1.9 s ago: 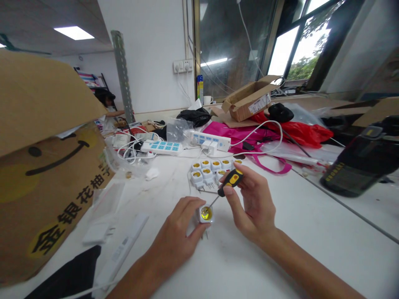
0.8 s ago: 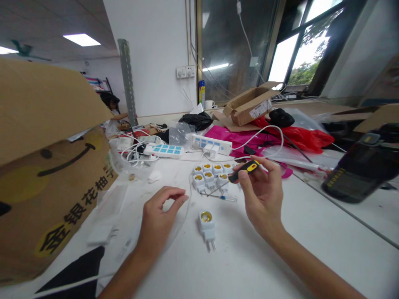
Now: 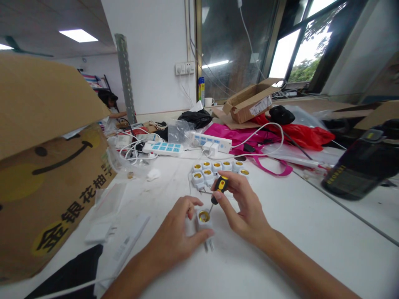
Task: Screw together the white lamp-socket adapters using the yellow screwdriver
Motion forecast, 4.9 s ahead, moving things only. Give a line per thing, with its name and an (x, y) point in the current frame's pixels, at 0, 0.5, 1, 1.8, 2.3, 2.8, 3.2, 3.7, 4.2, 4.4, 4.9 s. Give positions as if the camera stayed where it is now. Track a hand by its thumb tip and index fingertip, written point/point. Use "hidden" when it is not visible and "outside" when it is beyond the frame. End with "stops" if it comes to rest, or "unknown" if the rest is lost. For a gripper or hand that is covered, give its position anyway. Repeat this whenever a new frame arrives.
yellow and black screwdriver: (218, 191) (234, 181) (222, 180) (215, 199) (223, 210) (225, 206) (225, 200) (229, 198) (234, 194) (240, 187) (225, 195)
white lamp-socket adapter: (204, 224) (196, 210) (194, 203) (195, 195) (198, 202) (198, 200) (202, 198) (204, 198) (210, 191) (220, 176) (205, 199)
brass threaded ring: (204, 217) (198, 207) (191, 198) hidden hidden (184, 206) (185, 209) (191, 217) (197, 224) (195, 225) (194, 227)
left hand: (206, 227)/(193, 220) (195, 213)/(183, 220) (195, 206)/(175, 213) (186, 200)/(188, 198) (191, 208)/(195, 188) (194, 208)/(182, 206) (189, 210)/(188, 210) (206, 228)/(209, 229) (208, 223)/(198, 219) stops
right hand: (216, 193)/(218, 174) (234, 184)/(244, 165) (215, 181)/(212, 172) (198, 201)/(198, 189) (203, 215)/(198, 197) (205, 209)/(201, 195) (207, 198)/(208, 193) (212, 195)/(213, 191) (218, 186)/(219, 184) (232, 173)/(232, 176) (208, 194)/(210, 189)

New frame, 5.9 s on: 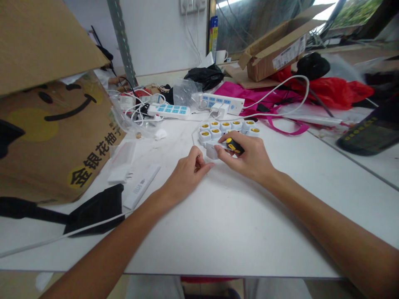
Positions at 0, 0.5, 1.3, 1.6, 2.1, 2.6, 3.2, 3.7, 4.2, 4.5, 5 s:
yellow and black screwdriver: (234, 147) (233, 148) (234, 147) (235, 147) (235, 146) (236, 146) (238, 151) (235, 151) (243, 144) (231, 147) (212, 148)
white lamp-socket adapter: (214, 149) (213, 150) (215, 151) (215, 149) (215, 149) (215, 149) (212, 150) (194, 143) (201, 128) (199, 121) (180, 126)
left hand: (213, 165)/(201, 164) (215, 169)/(206, 169) (207, 170)/(212, 170) (207, 168)/(212, 167) (210, 172)/(207, 175) (210, 173)/(209, 174) (216, 169)/(204, 148) (211, 147)/(198, 137) (216, 136)/(205, 130) (214, 127)/(206, 124) (188, 119)/(188, 125)
right hand: (217, 148)/(220, 146) (216, 149)/(220, 148) (217, 148)/(221, 146) (217, 148)/(221, 146) (218, 147)/(222, 145) (218, 148)/(223, 145) (216, 153)/(219, 148) (217, 148)/(217, 142) (224, 148)/(225, 131) (217, 151)/(217, 142) (204, 153)/(202, 143)

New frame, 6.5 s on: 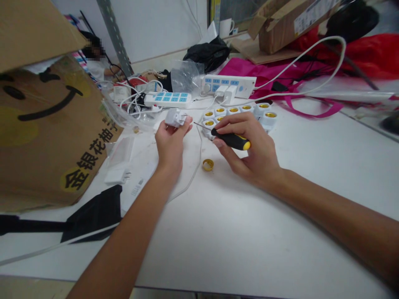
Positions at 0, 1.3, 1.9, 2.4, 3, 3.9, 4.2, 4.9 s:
yellow and black screwdriver: (229, 140) (235, 129) (241, 126) (239, 128) (236, 129) (241, 124) (235, 127) (229, 151)
white lamp-socket adapter: (177, 119) (207, 125) (209, 124) (183, 107) (210, 120) (210, 121) (188, 111) (186, 112)
left hand: (192, 117)/(181, 117) (224, 126)/(215, 136) (220, 130)/(208, 140) (189, 104)/(197, 117) (221, 123)/(210, 133) (203, 118)/(207, 122) (183, 115)/(186, 112) (177, 110)/(187, 113)
right hand: (216, 144)/(218, 137) (214, 139)/(221, 127) (222, 124)/(233, 123) (223, 126)/(229, 127) (214, 136)/(227, 126) (227, 123)/(230, 122) (223, 131)/(223, 130) (211, 155)/(216, 159)

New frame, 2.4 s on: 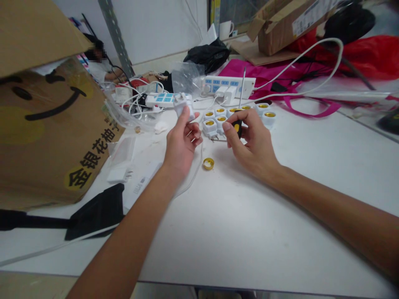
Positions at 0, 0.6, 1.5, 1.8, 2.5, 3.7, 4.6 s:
yellow and black screwdriver: (238, 127) (235, 128) (240, 122) (234, 126) (228, 150) (235, 147) (238, 146)
white lamp-socket adapter: (184, 107) (209, 119) (210, 120) (188, 111) (186, 112) (194, 113) (194, 120)
left hand: (189, 104)/(197, 116) (220, 122)/(210, 132) (203, 118)/(207, 121) (183, 115)/(187, 112) (177, 109)/(187, 113) (195, 109)/(197, 113) (195, 108)/(196, 118)
right hand: (222, 125)/(228, 126) (214, 135)/(227, 125) (226, 122)/(229, 121) (222, 129)/(222, 129) (211, 153)/(216, 157) (214, 143)/(222, 148) (217, 136)/(222, 145)

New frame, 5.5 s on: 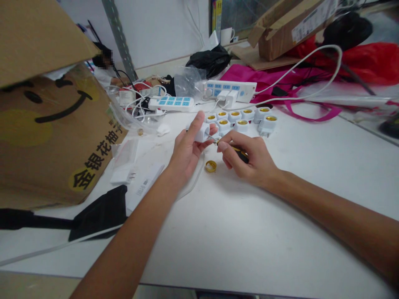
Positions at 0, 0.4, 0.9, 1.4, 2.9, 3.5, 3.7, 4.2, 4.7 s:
yellow and black screwdriver: (238, 153) (237, 152) (229, 148) (223, 151) (223, 154) (224, 153) (224, 153) (227, 151) (229, 151)
white lamp-socket adapter: (201, 131) (200, 131) (201, 118) (206, 112) (205, 115) stops
left hand: (205, 111)/(206, 121) (204, 110)/(205, 122) (208, 114)/(199, 122) (212, 116)/(198, 101) (208, 117)/(198, 112) (209, 115)/(198, 113) (207, 114)/(198, 113) (206, 114)/(201, 114) (206, 116)/(205, 124)
right hand: (218, 146)/(222, 154) (217, 143)/(220, 153) (213, 146)/(217, 148) (212, 154)/(216, 148) (212, 158)/(213, 155) (213, 157)/(213, 155) (213, 157)/(213, 155) (213, 153)/(214, 154) (215, 152)/(214, 154)

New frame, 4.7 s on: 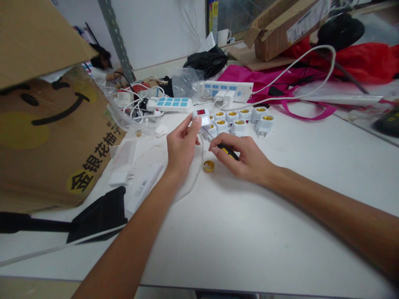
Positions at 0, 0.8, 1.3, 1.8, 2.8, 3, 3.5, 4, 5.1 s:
yellow and black screwdriver: (227, 150) (228, 150) (228, 149) (223, 154) (227, 154) (227, 153) (226, 153) (226, 160) (237, 149)
white lamp-socket adapter: (201, 116) (201, 118) (202, 120) (200, 120) (204, 140) (206, 137) (203, 139) (207, 141) (195, 127)
left hand: (204, 116)/(203, 124) (203, 116)/(200, 133) (203, 116)/(201, 131) (201, 114)/(200, 127) (203, 125)/(199, 135) (207, 129)/(201, 131) (207, 139)/(201, 137) (213, 150)/(209, 130) (198, 133)/(192, 122)
right hand: (213, 151)/(212, 154) (215, 151)/(213, 154) (212, 149)/(212, 156) (205, 165)/(204, 152) (211, 152)/(207, 154) (211, 152)/(206, 153) (211, 150)/(206, 151) (213, 157)/(204, 157) (218, 147)/(212, 149)

